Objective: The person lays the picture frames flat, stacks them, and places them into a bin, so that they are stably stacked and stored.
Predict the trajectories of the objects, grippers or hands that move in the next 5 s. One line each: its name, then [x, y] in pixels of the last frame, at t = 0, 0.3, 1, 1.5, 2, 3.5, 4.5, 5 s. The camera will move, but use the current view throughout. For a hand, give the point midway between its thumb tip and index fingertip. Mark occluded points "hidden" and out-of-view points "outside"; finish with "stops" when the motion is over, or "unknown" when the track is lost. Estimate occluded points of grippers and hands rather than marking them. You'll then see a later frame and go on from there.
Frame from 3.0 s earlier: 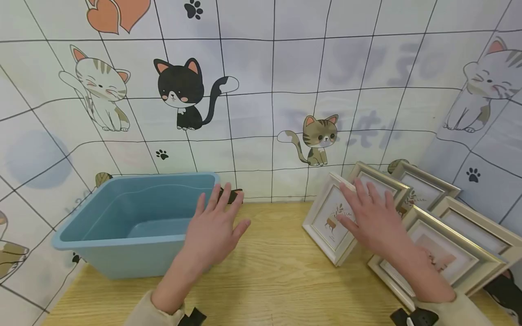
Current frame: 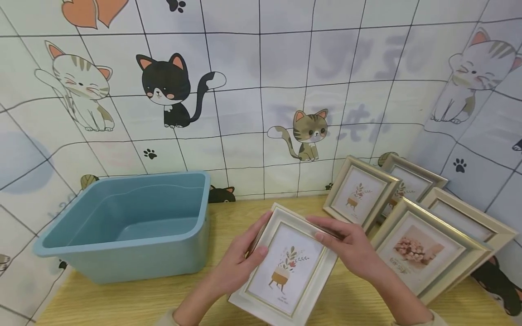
white picture frame with plant print: [285, 268] [282, 269] [285, 273] [287, 263] [283, 267] [278, 283] stops
left hand: [273, 230] [272, 233] [273, 240] [264, 247] [255, 249] [261, 251] stops
right hand: [316, 227] [314, 229] [318, 230] [320, 230] [320, 240] [320, 284] stops

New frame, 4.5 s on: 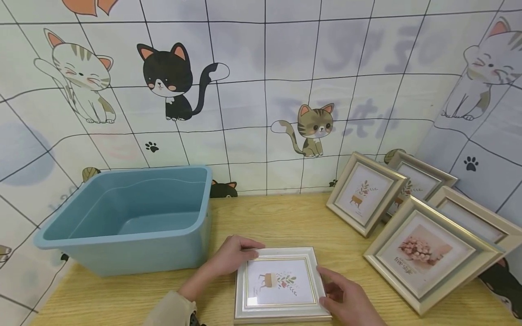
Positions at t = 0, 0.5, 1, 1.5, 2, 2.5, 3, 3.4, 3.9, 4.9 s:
gold picture frame with pink bouquet photo: [422, 252] [422, 252] [422, 252] [422, 252] [422, 252] [422, 252] [422, 253] [406, 248] [336, 269] [300, 272]
left hand: [265, 251] [263, 251] [260, 251] [259, 251] [260, 251] [259, 251] [256, 244] [263, 237] [283, 237] [287, 241]
right hand: [322, 285] [323, 284] [346, 256] [424, 206] [447, 202] [439, 211] [438, 218] [438, 212] [375, 232] [343, 237]

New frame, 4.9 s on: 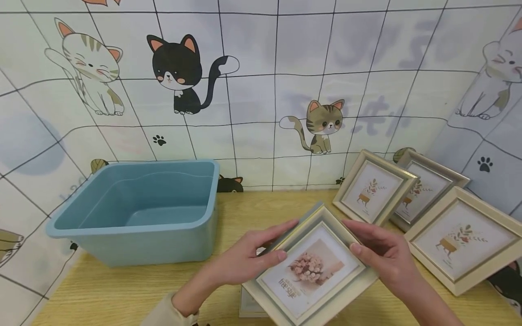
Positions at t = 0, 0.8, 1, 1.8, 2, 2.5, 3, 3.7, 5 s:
gold picture frame with pink bouquet photo: [310, 269] [317, 253] [317, 252] [295, 260] [292, 264] [289, 267] [289, 270] [289, 272] [285, 275]
left hand: [296, 238] [282, 233] [279, 233] [264, 228] [264, 230] [263, 234] [263, 239] stops
right hand: [353, 236] [364, 228] [364, 228] [339, 249] [337, 256] [331, 262] [328, 266] [327, 267] [413, 159]

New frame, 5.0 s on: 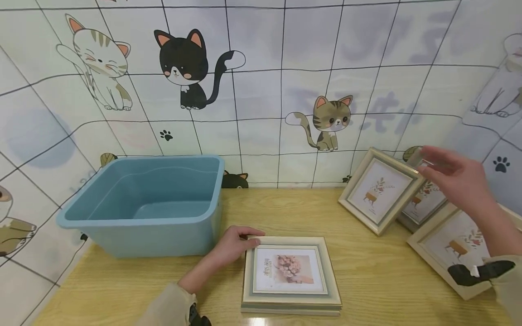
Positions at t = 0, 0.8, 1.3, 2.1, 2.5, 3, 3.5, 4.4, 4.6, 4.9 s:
gold picture frame with plant print: [378, 191] [378, 191] [382, 191] [365, 208] [331, 240] [313, 262] [309, 263] [315, 263] [316, 259] [322, 253]
left hand: [265, 239] [266, 238] [265, 238] [268, 216] [287, 221] [299, 223] [301, 225] [302, 232] [300, 232] [294, 232]
right hand: [423, 158] [404, 165] [415, 165] [414, 186] [377, 207] [357, 227] [353, 232] [362, 233] [364, 231] [371, 228]

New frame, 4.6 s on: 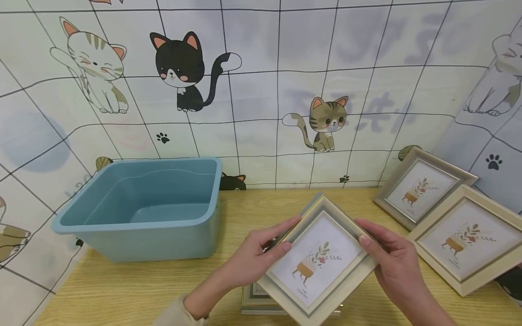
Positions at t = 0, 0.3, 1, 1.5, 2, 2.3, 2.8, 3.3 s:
gold picture frame with plant print: [316, 259] [321, 253] [304, 248] [292, 260] [292, 262] stops
left hand: [299, 232] [293, 233] [271, 220] [269, 226] [268, 230] stops
right hand: [362, 230] [369, 226] [351, 241] [340, 263] [338, 267] stops

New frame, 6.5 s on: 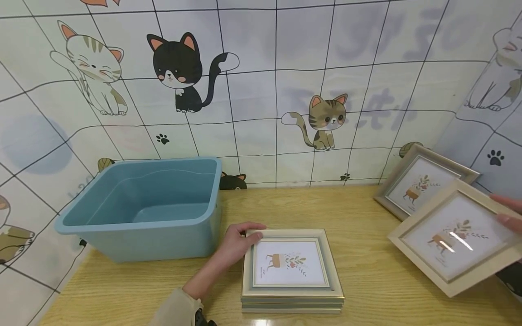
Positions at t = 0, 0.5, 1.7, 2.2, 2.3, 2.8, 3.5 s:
light wood picture frame with plant print: [454, 236] [410, 234] [299, 264] [305, 262] [306, 260] [312, 242] [295, 249]
left hand: [267, 231] [272, 217] [297, 223] [297, 231] [296, 231] [282, 227] [270, 219]
right hand: [493, 201] [458, 198] [336, 223] [343, 224] [345, 223] [357, 215] [339, 240]

